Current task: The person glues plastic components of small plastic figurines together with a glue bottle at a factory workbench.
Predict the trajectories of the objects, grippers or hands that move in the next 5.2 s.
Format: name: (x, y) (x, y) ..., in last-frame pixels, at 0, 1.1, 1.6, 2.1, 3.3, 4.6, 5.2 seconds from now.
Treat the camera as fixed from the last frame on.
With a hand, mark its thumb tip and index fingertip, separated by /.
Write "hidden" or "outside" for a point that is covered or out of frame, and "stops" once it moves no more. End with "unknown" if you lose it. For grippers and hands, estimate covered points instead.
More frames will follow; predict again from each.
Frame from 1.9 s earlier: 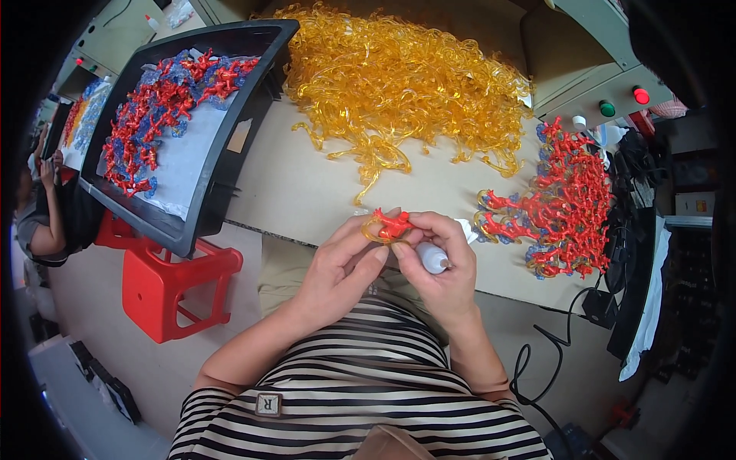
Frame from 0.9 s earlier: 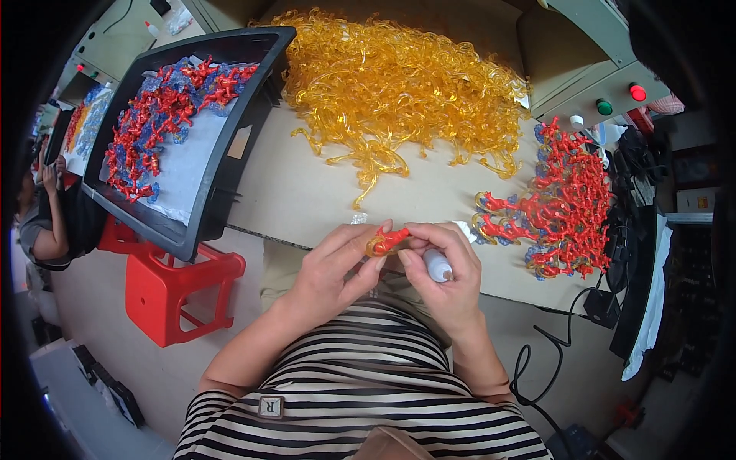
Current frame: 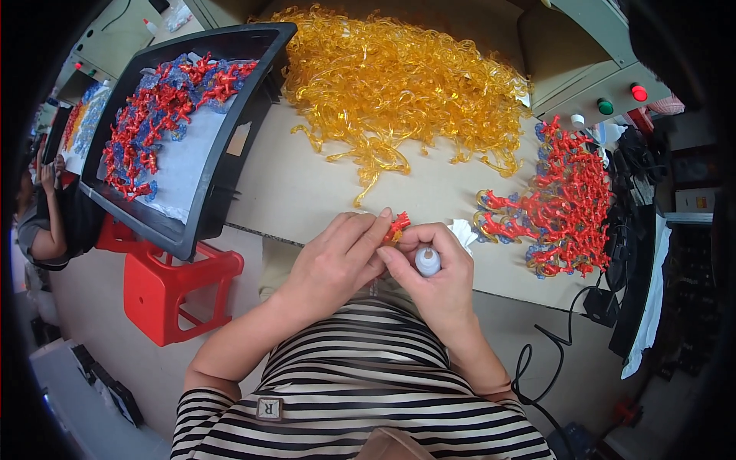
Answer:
small glue bottle: (428, 261) (487, 274) (487, 283) (463, 287) (441, 296) (447, 273) (442, 258)
red figurine with blue base and yellow ribbon: (396, 230) (403, 249) (400, 251) (397, 251) (399, 251) (410, 240) (405, 232)
left hand: (380, 262)/(391, 215) (371, 263)/(400, 230) (369, 262)/(396, 231) (367, 263)/(394, 231) (369, 264)/(395, 232) (384, 263)/(405, 229) (377, 256)/(402, 220)
right hand: (388, 254)/(406, 244) (464, 278)/(481, 256) (473, 299)/(494, 272) (436, 301)/(468, 273) (413, 303)/(450, 280) (418, 257)/(426, 262) (417, 250)/(419, 250)

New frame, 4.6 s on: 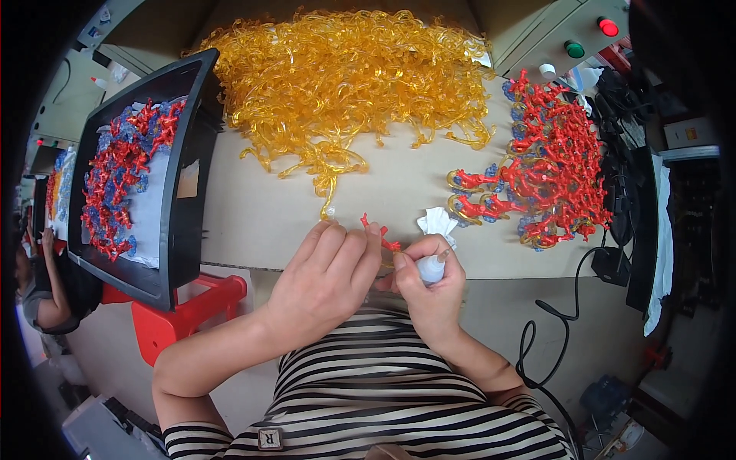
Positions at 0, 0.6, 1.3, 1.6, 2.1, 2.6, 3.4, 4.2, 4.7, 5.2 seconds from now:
small glue bottle: (430, 269) (422, 253) (420, 271) (419, 273) (419, 275) (433, 268) (421, 272) (434, 276) (434, 272) (427, 278)
red figurine with blue base and yellow ribbon: (383, 242) (375, 235) (372, 256) (371, 258) (372, 258) (369, 248) (322, 227) (318, 228) (319, 230) (324, 244)
left hand: (360, 271)/(373, 233) (351, 266)/(368, 225) (343, 269)/(365, 244) (342, 271)/(364, 246) (344, 272)/(365, 246) (339, 264)/(359, 232) (309, 243)/(330, 224) (298, 243)/(324, 221) (304, 247)/(327, 229) (307, 246)/(323, 232)
right hand: (396, 258)/(405, 261) (393, 251)/(396, 249) (384, 282)/(379, 257) (382, 283)/(379, 260) (380, 283)/(379, 258) (396, 273)/(388, 243) (390, 283)/(398, 243) (422, 306)/(443, 253) (428, 304)/(446, 253) (410, 305)/(438, 259)

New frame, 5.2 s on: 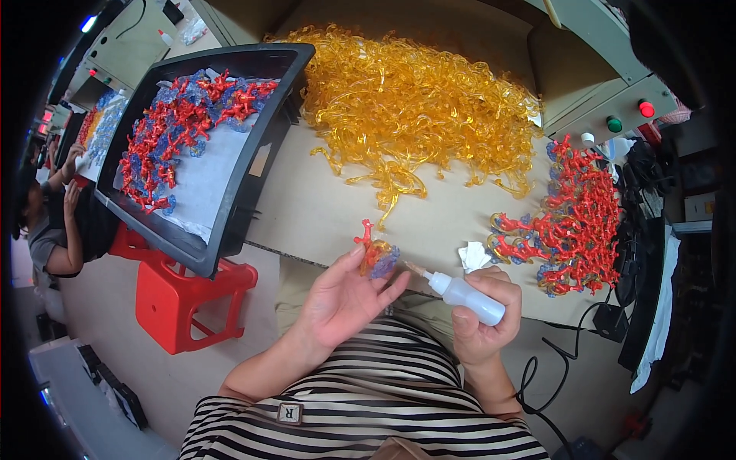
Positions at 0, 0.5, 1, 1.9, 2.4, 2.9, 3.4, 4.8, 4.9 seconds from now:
small glue bottle: (466, 298) (472, 296) (461, 293) (456, 290) (468, 278) (441, 278) (437, 281) (499, 313) (498, 311)
red figurine with blue base and yellow ribbon: (375, 252) (379, 251) (385, 254) (384, 255) (382, 256) (394, 269) (396, 283) (514, 277) (513, 276)
left hand: (359, 250)/(375, 241) (358, 248)/(377, 233) (365, 251)/(379, 236) (367, 252)/(379, 236) (367, 251)/(378, 235) (376, 266)/(388, 232) (387, 272)/(394, 268) (408, 268)/(421, 260) (408, 267)/(420, 260)
right hand: (449, 317)/(476, 284) (457, 314)/(482, 280) (430, 305)/(470, 276) (424, 303)/(463, 272) (448, 289)/(476, 268) (408, 290)/(413, 269) (408, 293)/(409, 287) (499, 303)/(510, 291) (499, 302)/(510, 289)

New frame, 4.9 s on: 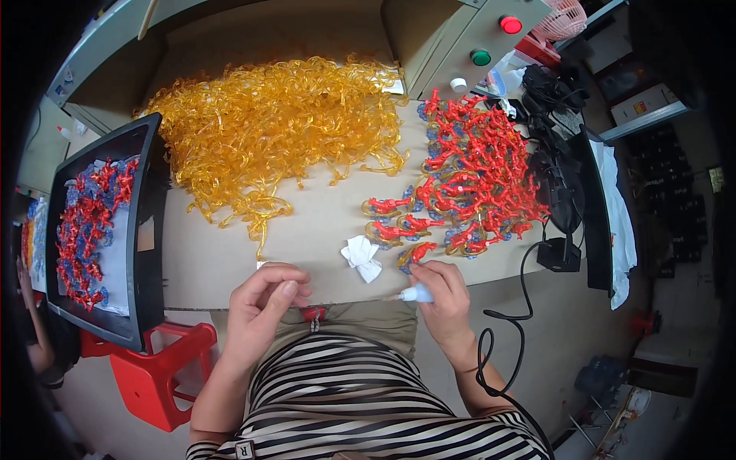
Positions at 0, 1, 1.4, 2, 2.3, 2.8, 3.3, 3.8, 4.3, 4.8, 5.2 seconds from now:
small glue bottle: (416, 294) (319, 251) (283, 274) (305, 278) (322, 269) (311, 270) (313, 306) (347, 271) (338, 282) (334, 282) (331, 288)
red figurine with blue base: (91, 299) (97, 293) (87, 278) (235, 280) (230, 279) (241, 307) (225, 321) (244, 289) (253, 298) (237, 296) (249, 293)
translucent yellow ribbon piece: (261, 242) (261, 242) (268, 255) (283, 275) (290, 258) (270, 288) (271, 305) (299, 278) (292, 273) (291, 274) (280, 278)
left hand: (291, 290)/(302, 279) (103, 308)/(97, 294) (90, 289)/(87, 281) (241, 291)/(240, 271) (240, 289)/(231, 267) (269, 301)/(261, 293) (262, 325)/(249, 318) (254, 316)/(261, 280) (259, 312)/(262, 274) (255, 308)/(245, 280) (257, 308)/(256, 283)
right hand: (415, 285)/(418, 269) (297, 254)/(294, 238) (289, 271)/(271, 259) (302, 272)/(290, 259) (301, 275)/(296, 262) (283, 288)/(278, 281) (289, 309)/(277, 290) (316, 292)/(311, 282) (303, 293)/(300, 279) (300, 294)/(294, 279) (295, 297)/(290, 281)

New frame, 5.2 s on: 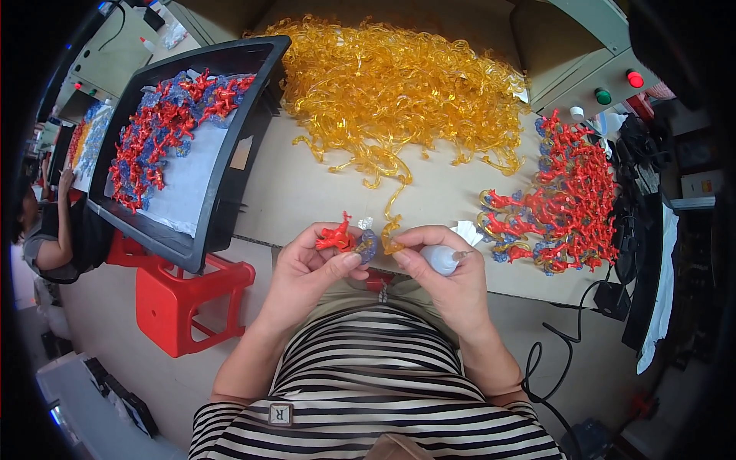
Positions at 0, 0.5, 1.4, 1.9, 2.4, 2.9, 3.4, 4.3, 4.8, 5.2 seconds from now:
small glue bottle: (440, 260) (440, 261) (440, 253) (439, 253) (444, 250) (444, 254) (474, 238) (441, 254) (436, 254) (434, 253)
red figurine with blue base: (344, 240) (362, 236) (381, 225) (385, 226) (384, 218) (384, 217) (382, 212) (381, 218) stops
translucent yellow ribbon piece: (391, 235) (384, 239) (386, 241) (384, 233) (380, 228) (374, 229) stops
left hand: (354, 257)/(357, 233) (361, 255)/(369, 232) (370, 247)/(374, 230) (378, 244)/(382, 226) (377, 254)/(387, 230) (380, 250)/(393, 224) (377, 237)/(391, 231) stops
right hand: (402, 257)/(400, 241) (404, 256)/(406, 237) (406, 251)/(408, 234) (404, 246)/(407, 234) (408, 245)/(408, 231) (415, 247)/(409, 227) (438, 235)/(449, 206) (420, 268)/(450, 238) (408, 268)/(441, 238) (408, 268)/(440, 239)

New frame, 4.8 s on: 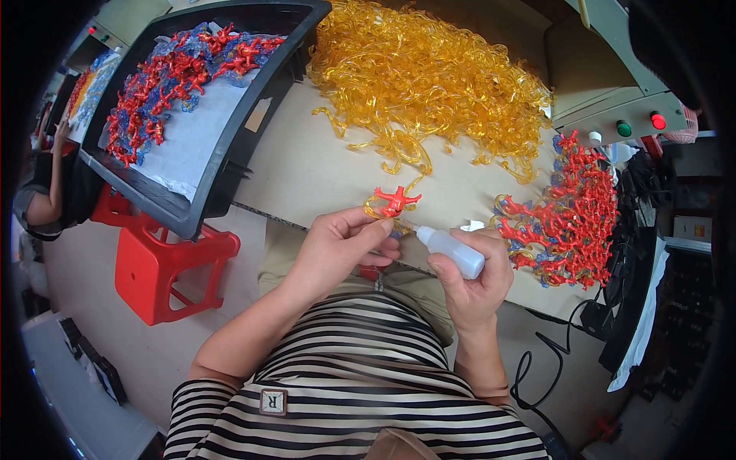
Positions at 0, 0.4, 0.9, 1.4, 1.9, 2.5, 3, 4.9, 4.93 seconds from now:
small glue bottle: (451, 251) (449, 250) (464, 243) (442, 264) (438, 272) (446, 267) (446, 267) (438, 304) (437, 304)
red figurine with blue base: (394, 206) (395, 206) (395, 208) (403, 221) (404, 224) (405, 228) (405, 232) (382, 281) (383, 281)
translucent yellow ribbon piece: (381, 214) (381, 214) (381, 219) (383, 228) (384, 231) (389, 235) (390, 236) (387, 285) (387, 284)
left hand: (388, 223)/(399, 221) (388, 222)/(398, 221) (387, 228)/(398, 226) (393, 244)/(405, 230) (395, 248)/(408, 230) (396, 253)/(405, 233) (397, 254)/(405, 226) (378, 281)/(388, 267) (377, 282)/(388, 266)
right hand: (421, 260)/(459, 236) (420, 260)/(457, 235) (441, 246)/(468, 230) (412, 249)/(420, 234) (408, 257)/(420, 239) (415, 253)/(432, 226) (412, 253)/(431, 220) (402, 291)/(403, 257) (402, 290)/(403, 257)

